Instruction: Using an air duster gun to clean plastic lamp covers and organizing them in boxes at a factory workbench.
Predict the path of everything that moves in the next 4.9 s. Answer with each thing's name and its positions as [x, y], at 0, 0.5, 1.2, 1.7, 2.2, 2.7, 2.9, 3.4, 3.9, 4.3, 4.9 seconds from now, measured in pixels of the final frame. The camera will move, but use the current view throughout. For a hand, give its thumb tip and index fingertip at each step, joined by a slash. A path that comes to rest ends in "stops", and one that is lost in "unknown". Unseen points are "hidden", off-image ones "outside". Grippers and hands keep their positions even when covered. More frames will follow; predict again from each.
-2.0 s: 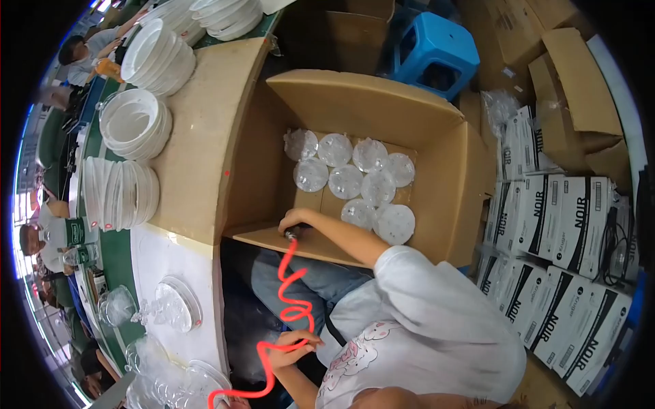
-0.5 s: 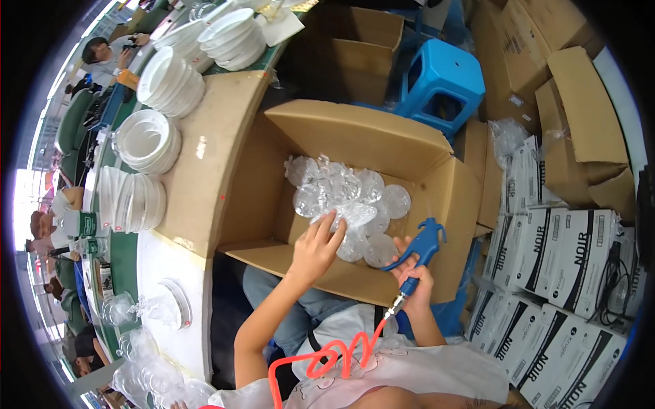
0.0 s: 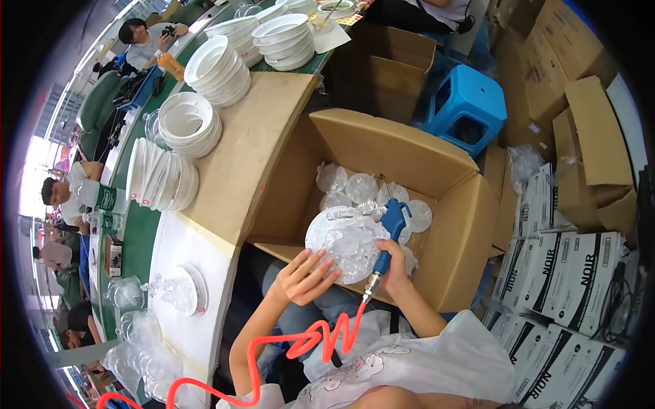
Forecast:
blue air duster gun with red coiled hose: [391, 227] [389, 228] [362, 260] [362, 255] [370, 248] [371, 249] [358, 252] [353, 254] [371, 249] [362, 250] [357, 251]
clear plastic lamp cover with figurine: [345, 241] [345, 240] [318, 188] [311, 195] [308, 194] [311, 194] [312, 194] [309, 193] [319, 190] [310, 197] [312, 194]
left hand: [326, 275]/[334, 270] [309, 224]/[335, 217] [298, 183]/[313, 173] [288, 191]/[304, 178] [287, 192]/[299, 181] [285, 191]/[303, 180] [284, 192]/[304, 179] [284, 195]/[299, 180] [295, 191]/[312, 177] [285, 193]/[302, 181] [288, 193]/[303, 178]
right hand: [378, 242]/[374, 229] [375, 239]/[377, 222] [362, 281]/[351, 267] [362, 275]/[355, 263] [370, 266]/[363, 256] [370, 267]/[364, 256] [360, 271]/[353, 261] [359, 270]/[353, 260] [372, 268]/[368, 258] [361, 269]/[356, 258] [362, 269]/[357, 257]

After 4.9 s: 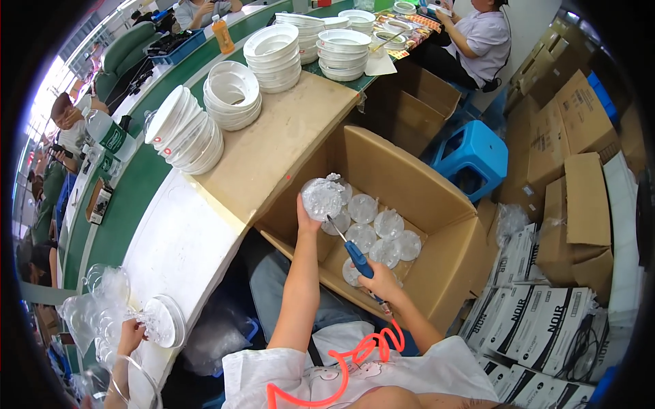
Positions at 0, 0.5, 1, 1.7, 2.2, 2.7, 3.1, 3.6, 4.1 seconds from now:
blue air duster gun with red coiled hose: [358, 260] [358, 261] [371, 252] [377, 245] [375, 248] [356, 265] [350, 255] [374, 249] [360, 267]
right hand: [360, 277]/[356, 266] [359, 278]/[356, 270] [372, 268]/[365, 260] [376, 261]/[371, 253] [375, 267]/[370, 257] [359, 281]/[355, 269] [356, 271]/[353, 261] [372, 268]/[369, 258] [349, 267]/[359, 275]

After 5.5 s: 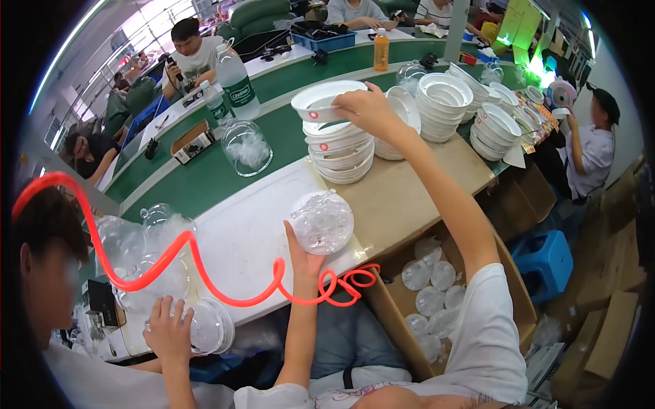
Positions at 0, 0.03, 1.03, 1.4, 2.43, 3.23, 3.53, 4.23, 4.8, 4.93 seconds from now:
clear plastic lamp cover with figurine: [322, 222] [325, 221] [267, 228] [298, 217] [336, 227] [328, 234] stops
white plastic ring base: [330, 100] [331, 97] [342, 222] [335, 233] [329, 242] stops
left hand: [287, 220]/[310, 204] [287, 220]/[310, 204] [241, 241]/[255, 223] [264, 224]/[283, 207] [331, 265]/[291, 228] [335, 266]/[299, 229] [334, 266]/[301, 229] [332, 267]/[301, 231] [330, 266]/[299, 229] [328, 267]/[295, 226]
right hand: [342, 112]/[340, 107] [344, 108]/[341, 102] [366, 242]/[358, 235] [348, 274]/[350, 274] [335, 197]/[334, 187] [325, 204]/[330, 200] [327, 206]/[329, 197] [324, 209]/[330, 204] [325, 207]/[332, 203] [325, 203]/[329, 198]

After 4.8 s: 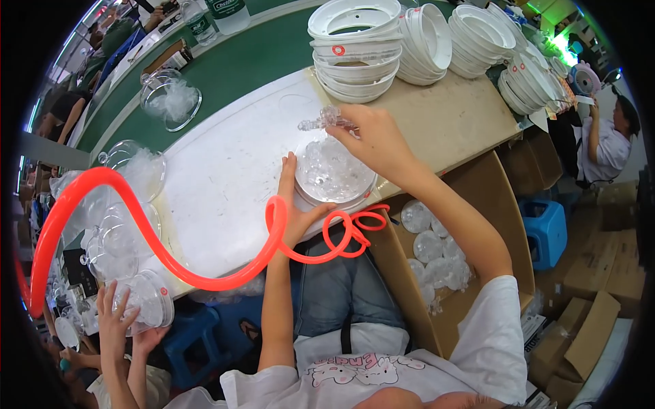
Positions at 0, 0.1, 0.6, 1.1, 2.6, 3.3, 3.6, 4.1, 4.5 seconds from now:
left hand: [330, 205]/[293, 156] [328, 206]/[286, 152] [316, 209]/[279, 147] [314, 206]/[280, 147] [311, 206]/[292, 179] stops
right hand: [333, 128]/[341, 124] [333, 122]/[338, 116] [332, 117]/[331, 107] [318, 126]/[322, 116] [323, 125]/[332, 119] [324, 124]/[327, 114] [322, 122]/[333, 116] [329, 122]/[337, 118] [326, 126]/[336, 121]

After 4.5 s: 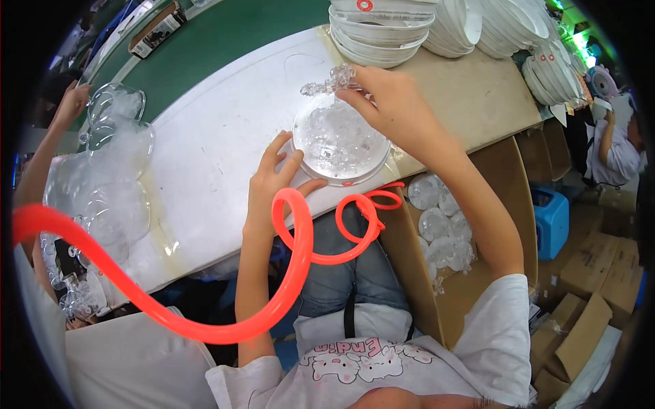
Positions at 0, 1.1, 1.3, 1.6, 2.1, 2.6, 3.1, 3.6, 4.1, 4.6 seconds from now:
blue air duster gun with red coiled hose: hidden hidden hidden hidden hidden hidden [409, 234] [415, 246] [443, 262] [443, 272]
clear plastic lamp cover with figurine: [341, 137] [322, 136] [272, 144] [188, 167] [195, 169] stops
white plastic ring base: [341, 146] [323, 150] [274, 156] [200, 170] [206, 177] stops
left hand: [322, 182]/[301, 151] [297, 181]/[277, 151] [256, 191]/[231, 165] [194, 207]/[171, 190] [315, 255]/[282, 223] [371, 245]/[359, 204] [408, 319]/[434, 341] [423, 188]/[425, 187] [423, 169]/[429, 164] [419, 169]/[422, 167]
right hand: [343, 93]/[355, 87] [361, 157]/[368, 113] [319, 158]/[314, 115] [330, 168]/[315, 146] [436, 247]/[431, 244] [367, 174]/[366, 180] [401, 255]/[400, 257] [411, 267]/[416, 254] [435, 285]/[441, 269] [433, 294]/[437, 282]

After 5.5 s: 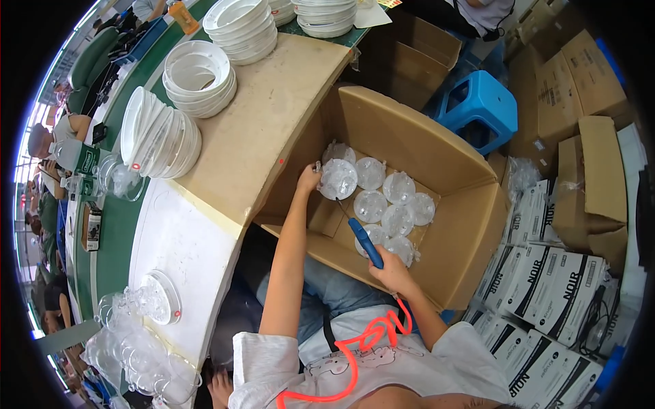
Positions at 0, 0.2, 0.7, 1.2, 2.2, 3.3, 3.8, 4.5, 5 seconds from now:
blue air duster gun with red coiled hose: [365, 242] [367, 241] [389, 230] [388, 222] [390, 230] [390, 245] [403, 248] [385, 242] [383, 251]
clear plastic lamp cover with figurine: [337, 179] [334, 180] [327, 175] [334, 168] [331, 170] [215, 181] [207, 196] stops
clear plastic lamp cover with figurine: [370, 206] [370, 206] [370, 206] [370, 206] [370, 206] [370, 206] [370, 206] [349, 194] [320, 186]
left hand: [319, 172]/[315, 165] [321, 172]/[316, 166] [332, 186]/[341, 180] [343, 188]/[349, 178] [317, 160]/[321, 147] [172, 182]/[170, 170] [277, 164]/[269, 147] [340, 184]/[343, 180] [311, 188]/[315, 181]
right hand: [371, 266]/[370, 254] [374, 262]/[374, 251] [391, 255]/[387, 242] [390, 247]/[388, 234] [391, 257]/[390, 247] [390, 267]/[389, 262] [399, 269]/[401, 267] [391, 266]/[391, 252] [390, 276]/[386, 260]

